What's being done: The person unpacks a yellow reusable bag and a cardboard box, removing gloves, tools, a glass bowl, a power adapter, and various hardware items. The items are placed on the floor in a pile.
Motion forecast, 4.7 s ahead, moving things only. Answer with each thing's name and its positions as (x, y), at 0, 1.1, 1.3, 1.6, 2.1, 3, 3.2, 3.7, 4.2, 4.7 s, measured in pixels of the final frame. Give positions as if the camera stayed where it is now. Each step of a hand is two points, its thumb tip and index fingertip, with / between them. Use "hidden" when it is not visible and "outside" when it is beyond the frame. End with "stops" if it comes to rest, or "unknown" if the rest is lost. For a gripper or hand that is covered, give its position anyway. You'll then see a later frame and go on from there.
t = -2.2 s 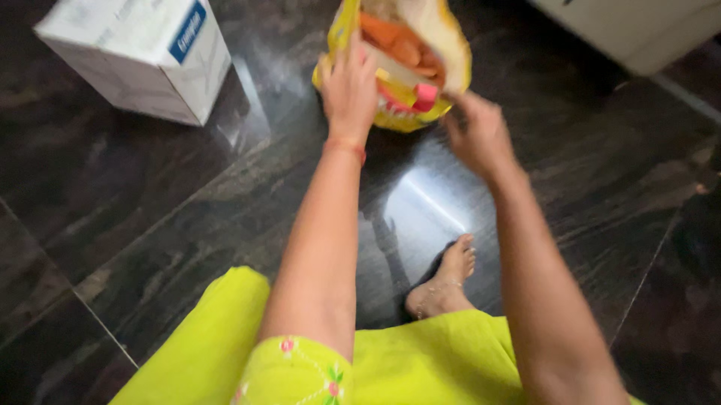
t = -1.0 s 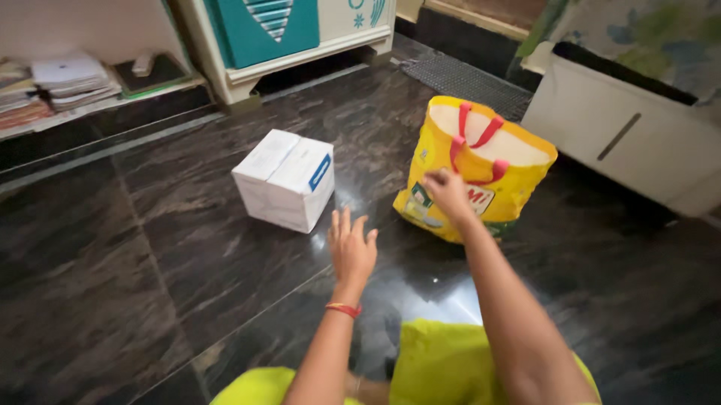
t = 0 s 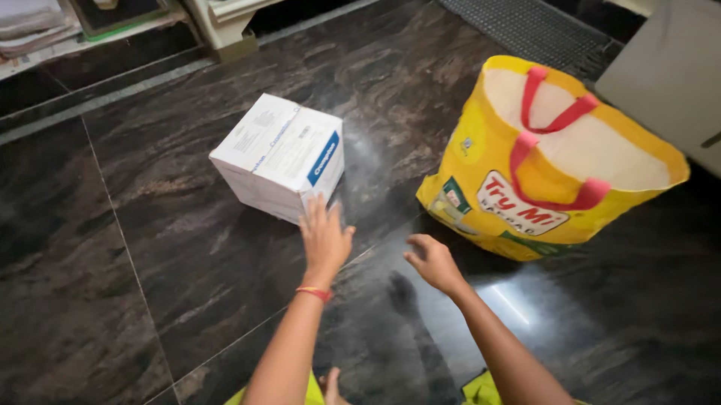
yellow reusable bag: (541, 169) (512, 162) (509, 170) (489, 191) (447, 228) (381, 260) (385, 257) (386, 265) (410, 235) (406, 235)
left hand: (353, 231)/(336, 204) (455, 181)/(464, 140) (505, 198)/(525, 169) (441, 259)/(450, 242) (355, 274)/(371, 258) (410, 250)/(369, 233) (416, 248)/(375, 230) (414, 245)/(381, 225) (420, 217)/(399, 195) (473, 298)/(447, 308)
right hand: (406, 255)/(410, 240) (512, 179)/(509, 179) (603, 151)/(618, 146) (615, 175)/(580, 176) (479, 228)/(510, 212) (470, 232)/(476, 233) (457, 230)/(478, 229) (468, 230)/(470, 243) (485, 208)/(477, 219) (482, 233)/(471, 249)

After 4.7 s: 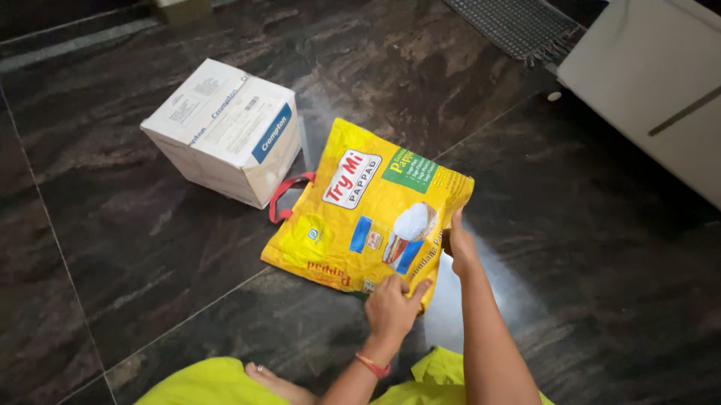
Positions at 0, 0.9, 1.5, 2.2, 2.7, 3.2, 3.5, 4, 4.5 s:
yellow reusable bag: (370, 216) (366, 222) (373, 216) (389, 239) (392, 248) (394, 244) (392, 244) (390, 223) (387, 230)
left hand: (427, 282)/(402, 291) (412, 307)/(416, 313) (348, 258)/(362, 264) (425, 303)/(417, 314) (332, 258)/(306, 240) (328, 248)/(308, 250) (319, 235)/(306, 238) (294, 216)/(291, 220) (316, 231)/(300, 218)
right hand: (445, 215)/(434, 231) (447, 229)/(447, 240) (464, 193)/(461, 200) (471, 202)/(470, 208) (453, 224)/(452, 231) (463, 219)/(465, 228) (443, 230)/(449, 229) (465, 189)/(474, 179) (439, 185)/(449, 170)

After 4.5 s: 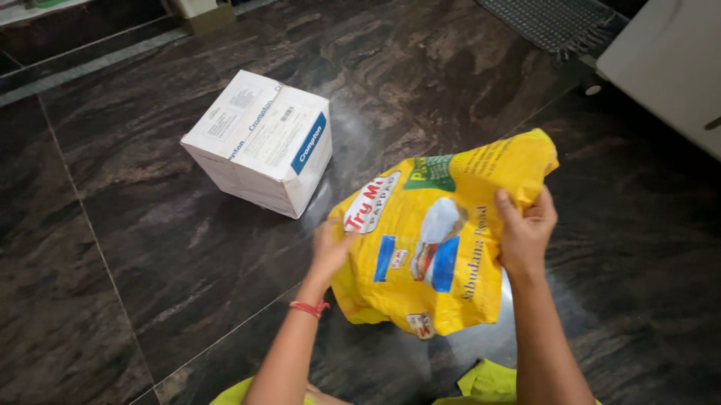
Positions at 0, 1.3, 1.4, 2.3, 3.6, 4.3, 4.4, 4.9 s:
yellow reusable bag: (434, 234) (426, 225) (422, 227) (439, 248) (444, 255) (473, 233) (487, 234) (477, 235)
orange rubber glove: hidden (355, 179) (347, 182) (299, 226) stops
gray plastering float: hidden hidden hidden hidden (373, 257) (341, 238) (339, 233) (349, 225)
cream glove with orange cuff: hidden hidden hidden hidden (403, 225) (356, 188) (354, 183) (361, 203)
cream glove: hidden hidden hidden hidden hidden (393, 153) (383, 146) (393, 172)
left hand: (354, 233)/(337, 220) (326, 220)/(333, 217) (322, 228)/(327, 219) (361, 238)/(356, 236) (389, 253)/(365, 250) (341, 232)/(320, 240) (342, 231)/(323, 241) (365, 243)/(337, 231)
right hand: (501, 190)/(511, 175) (535, 189)/(527, 174) (514, 188)/(512, 170) (530, 207)/(539, 203) (449, 232)/(459, 220) (564, 196)/(582, 190) (578, 193)/(596, 187) (519, 187)/(535, 173)

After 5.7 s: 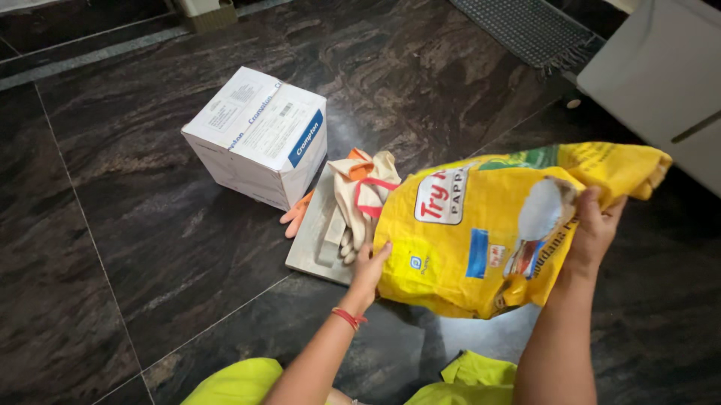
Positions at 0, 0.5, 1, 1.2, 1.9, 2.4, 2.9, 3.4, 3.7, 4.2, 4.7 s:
yellow reusable bag: (496, 231) (509, 218) (473, 222) (454, 225) (514, 195) (473, 142) (415, 134) (333, 113) (348, 130) (348, 128) (428, 146)
steel nail: hidden hidden hidden hidden hidden hidden hidden (447, 310) (459, 348) stops
left hand: (388, 245)/(386, 248) (370, 213)/(373, 202) (336, 207)/(341, 196) (330, 203)/(335, 192) (396, 233)/(402, 227) (408, 240)/(395, 223) (364, 217)/(372, 216) (325, 195)/(335, 183) (324, 199)/(324, 191) (381, 224)/(322, 207) (396, 236)/(354, 190)
right hand: (593, 187)/(610, 166) (630, 196)/(646, 175) (567, 203)/(609, 168) (543, 199)/(592, 161) (617, 189)/(656, 174) (426, 217)/(430, 183) (429, 217)/(448, 200) (469, 202)/(461, 196) (464, 199)/(461, 196) (458, 197)/(450, 186) (473, 192)/(464, 187)

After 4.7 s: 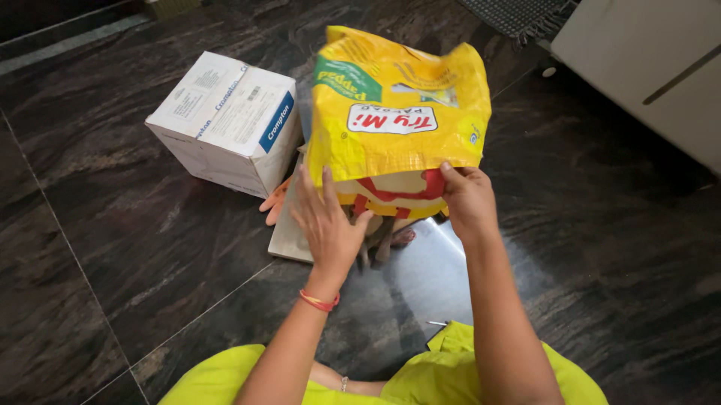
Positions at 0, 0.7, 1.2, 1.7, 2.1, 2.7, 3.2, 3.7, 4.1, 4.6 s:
yellow reusable bag: (397, 118) (340, 116) (335, 149) (475, 158) (506, 162) (496, 118) (583, 143) (542, 159) (554, 162) (563, 167)
small leaf-shaped trowel: hidden hidden (369, 288) (452, 266) stops
left hand: (370, 211)/(323, 167) (306, 191)/(300, 145) (323, 179)/(315, 138) (396, 144)/(359, 107) (439, 248)/(402, 222) (394, 181)/(417, 180) (470, 199)/(472, 173) (462, 203)/(461, 188) (485, 229)/(448, 210) (449, 251)/(432, 237)
right hand: (445, 162)/(436, 159) (436, 193)/(496, 146) (400, 219)/(414, 164) (589, 139)/(584, 107) (600, 146)/(599, 122) (614, 144)/(607, 136) (666, 174)/(668, 170) (633, 179)/(647, 162) (592, 198)/(623, 172) (539, 205)/(584, 178)

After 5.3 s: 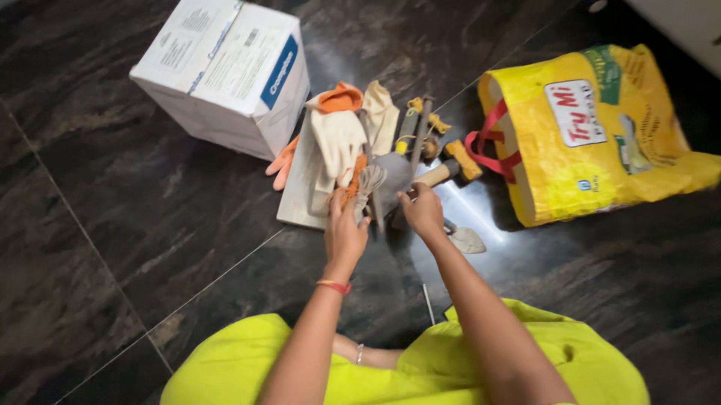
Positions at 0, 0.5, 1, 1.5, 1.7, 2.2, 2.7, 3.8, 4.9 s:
orange cord bundle: (354, 180) (345, 171) (324, 171) (348, 179) (341, 194) (338, 180) (398, 174) (375, 169) (336, 168)
white cord bundle: (367, 189) (352, 181) (323, 184) (329, 163) (313, 163) (290, 169) (308, 165) (349, 183) (350, 184)
trowel with yellow and black handle: (395, 166) (385, 170) (420, 189) (374, 162) (367, 172) (373, 205) stops
left hand: (369, 219)/(355, 198) (344, 204)/(341, 192) (311, 200)/(307, 188) (335, 184)/(327, 193) (316, 187)/(319, 190) (295, 188)/(302, 182) (312, 187)/(323, 180) (368, 198)/(360, 199) (326, 181)/(317, 181)
right hand: (399, 193)/(413, 186) (403, 189)/(414, 193) (451, 188)/(457, 193) (386, 190)/(392, 192) (364, 210)/(370, 205) (371, 192)/(378, 185) (403, 168)/(401, 157) (389, 176)/(388, 167) (418, 193)/(430, 190)

